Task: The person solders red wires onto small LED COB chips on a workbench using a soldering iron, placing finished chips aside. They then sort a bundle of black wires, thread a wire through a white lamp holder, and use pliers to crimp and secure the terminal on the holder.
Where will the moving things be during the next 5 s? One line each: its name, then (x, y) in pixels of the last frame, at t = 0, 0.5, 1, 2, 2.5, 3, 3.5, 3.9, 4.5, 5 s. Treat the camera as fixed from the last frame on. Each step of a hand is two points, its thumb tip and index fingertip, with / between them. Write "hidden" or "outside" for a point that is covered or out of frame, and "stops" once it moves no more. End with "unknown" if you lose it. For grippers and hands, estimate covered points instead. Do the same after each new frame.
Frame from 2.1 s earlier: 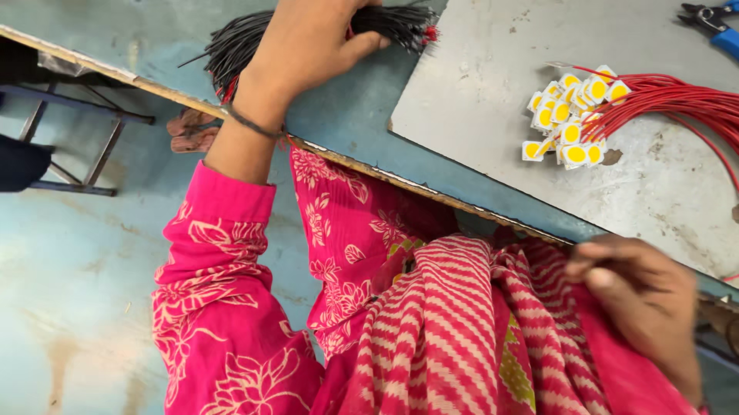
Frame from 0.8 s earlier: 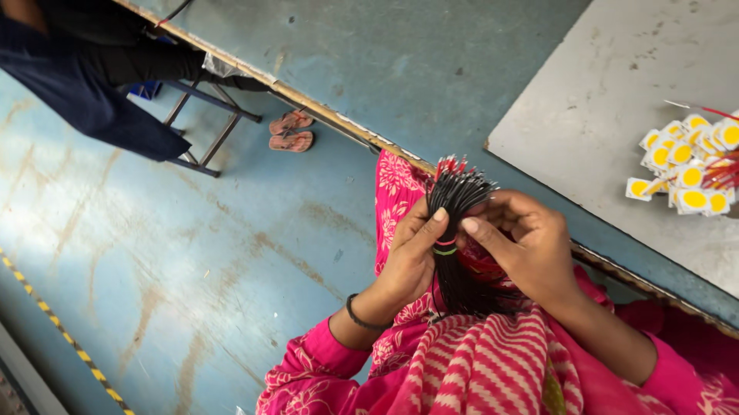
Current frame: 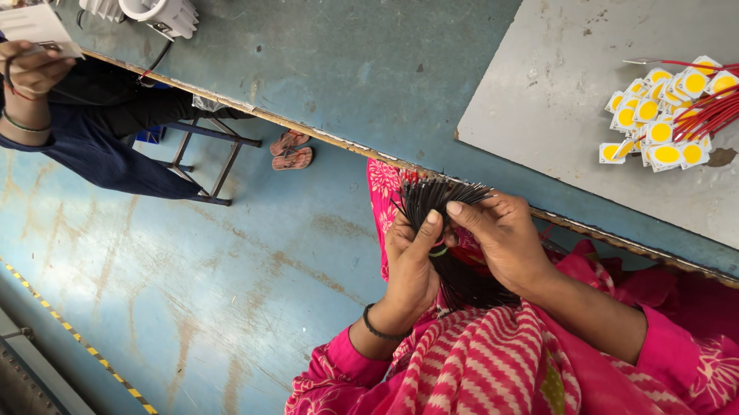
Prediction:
banded bundle of red and black wires: (440, 247) (438, 247) (440, 246) (370, 234) outside stops
small bunch of black wires: hidden (470, 211) (473, 211) hidden hidden (591, 232) (559, 201) (571, 209) (595, 198) (601, 200)
left hand: (433, 213)/(439, 206) (440, 212)/(448, 208) (446, 213)/(448, 205) (394, 225)/(390, 198) (588, 148)/(605, 101) (602, 262)/(605, 244) (564, 213)/(557, 191) (575, 222)/(573, 204) (602, 218)/(602, 204) (603, 221)/(602, 204)
right hand: (455, 208)/(447, 213) (464, 212)/(450, 206) (466, 213)/(451, 202) outside unknown

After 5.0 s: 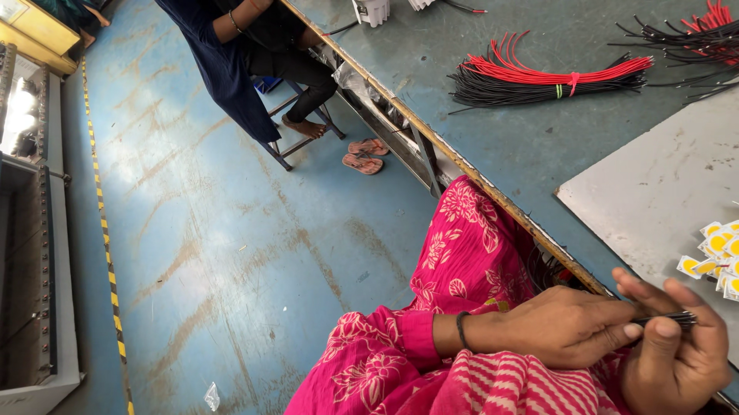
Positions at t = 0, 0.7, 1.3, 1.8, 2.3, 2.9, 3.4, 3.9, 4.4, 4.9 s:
small bunch of black wires: (633, 323) (626, 323) (635, 300) (637, 301) (624, 292) (629, 290) (631, 292) (629, 289) (638, 296) (637, 297)
left hand: (628, 338)/(633, 327) (632, 337)/(616, 339) (648, 306)/(647, 292) (644, 306)/(640, 304) (622, 289)/(639, 304) (629, 289)/(653, 301) (632, 292)/(642, 308) (628, 290)/(630, 305) (633, 300)/(642, 311) (634, 303)/(639, 315)
right hand: (660, 320)/(664, 299) (657, 314)/(641, 301) (663, 305)/(646, 273) (660, 299)/(639, 284) (653, 297)/(639, 279) (656, 295)/(645, 283) (661, 296)/(649, 286) (663, 306)/(678, 269) (674, 301)/(695, 267) (647, 301)/(672, 274)

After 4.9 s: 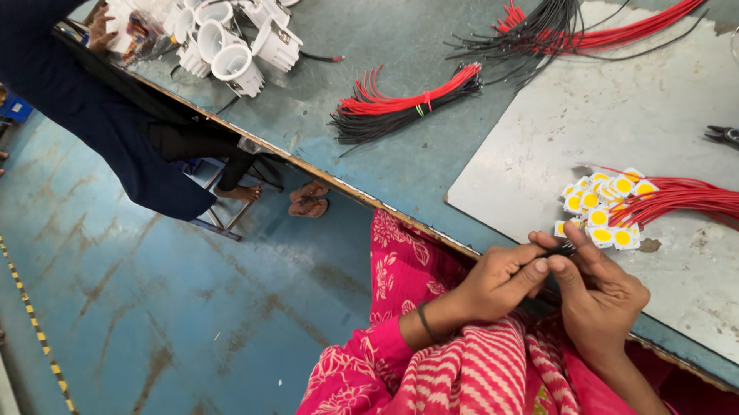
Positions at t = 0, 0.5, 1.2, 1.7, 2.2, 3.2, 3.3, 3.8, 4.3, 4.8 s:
small bunch of black wires: (546, 257) (545, 276) (546, 272) (545, 261) (545, 254) (520, 250) stops
left hand: (545, 263)/(555, 271) (536, 274)/(544, 288) (549, 279)/(542, 285) (541, 267)/(553, 265) (542, 262)/(556, 256) (510, 251)/(533, 269) (509, 251)/(530, 267) (507, 249)/(526, 257) (516, 254)/(529, 258) (518, 257)/(534, 252)
right hand: (555, 257)/(564, 226) (566, 267)/(566, 259) (563, 261)/(559, 247) (558, 259)/(573, 223) (549, 251)/(540, 236) (528, 254)/(519, 239) (527, 254)/(519, 237) (530, 250)/(527, 248) (546, 246)/(552, 223) (535, 252)/(544, 221)

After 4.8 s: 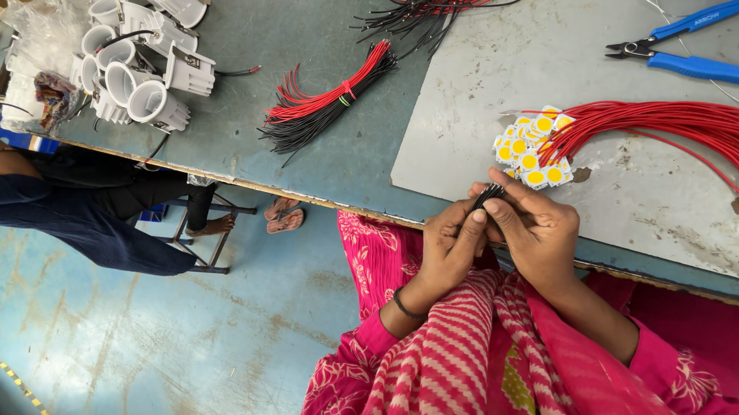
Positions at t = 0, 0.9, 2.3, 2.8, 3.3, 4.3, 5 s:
small bunch of black wires: (482, 202) (399, 235) (468, 66) stops
white lamp holder with black cable: hidden hidden hidden hidden (431, 14) (484, 59) (488, 81)
left hand: (478, 212)/(493, 203) (421, 220)/(423, 210) unknown
right hand: (492, 203)/(493, 171) (490, 225)/(487, 182) (524, 265)/(520, 250) (522, 286)/(518, 264) (528, 251)/(523, 241) (500, 258)/(501, 249) (493, 270)/(492, 258)

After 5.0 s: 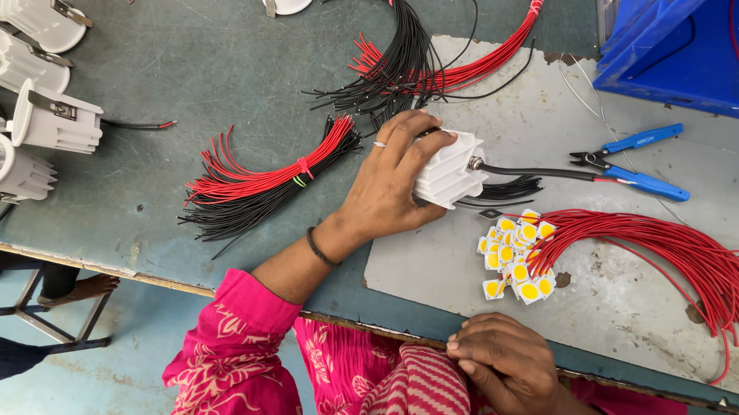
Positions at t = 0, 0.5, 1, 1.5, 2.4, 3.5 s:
white lamp holder with black cable: (445, 168) (458, 191) (469, 185) (462, 181) (463, 189) (445, 176)
left hand: (445, 201)/(449, 136) (463, 223)/(471, 187) (469, 215)/(482, 166) (468, 202)/(486, 180) (471, 215)/(481, 184) (458, 197)/(471, 199)
right hand: (458, 360)/(456, 348) (552, 233)/(565, 214) (507, 199)/(522, 185) (503, 195)/(521, 181) (500, 216)/(506, 204) (485, 191)/(494, 192)

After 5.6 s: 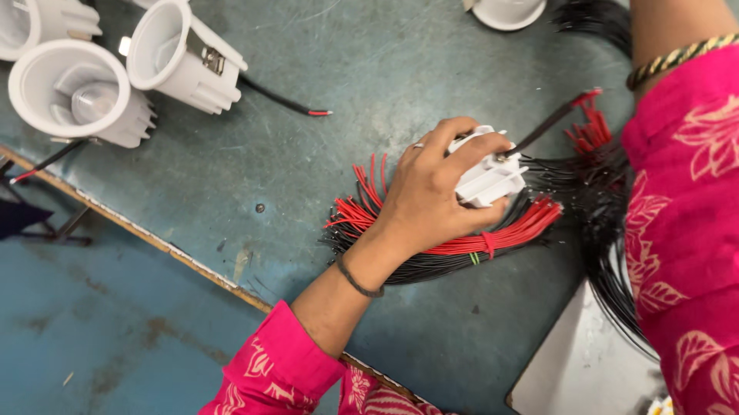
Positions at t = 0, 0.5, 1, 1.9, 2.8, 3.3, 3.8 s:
white lamp holder with black cable: (483, 168) (483, 170) (486, 176) (497, 180) (489, 190) (471, 194) (471, 194)
red-handled pliers: hidden hidden hidden (684, 226) (667, 303) (576, 296) (612, 336)
left hand: (500, 199)/(502, 146) (500, 201)/(504, 150) (499, 214)/(510, 156) (511, 222)/(521, 149) (533, 232)/(519, 132) (534, 300)/(529, 300) (471, 242)/(421, 159)

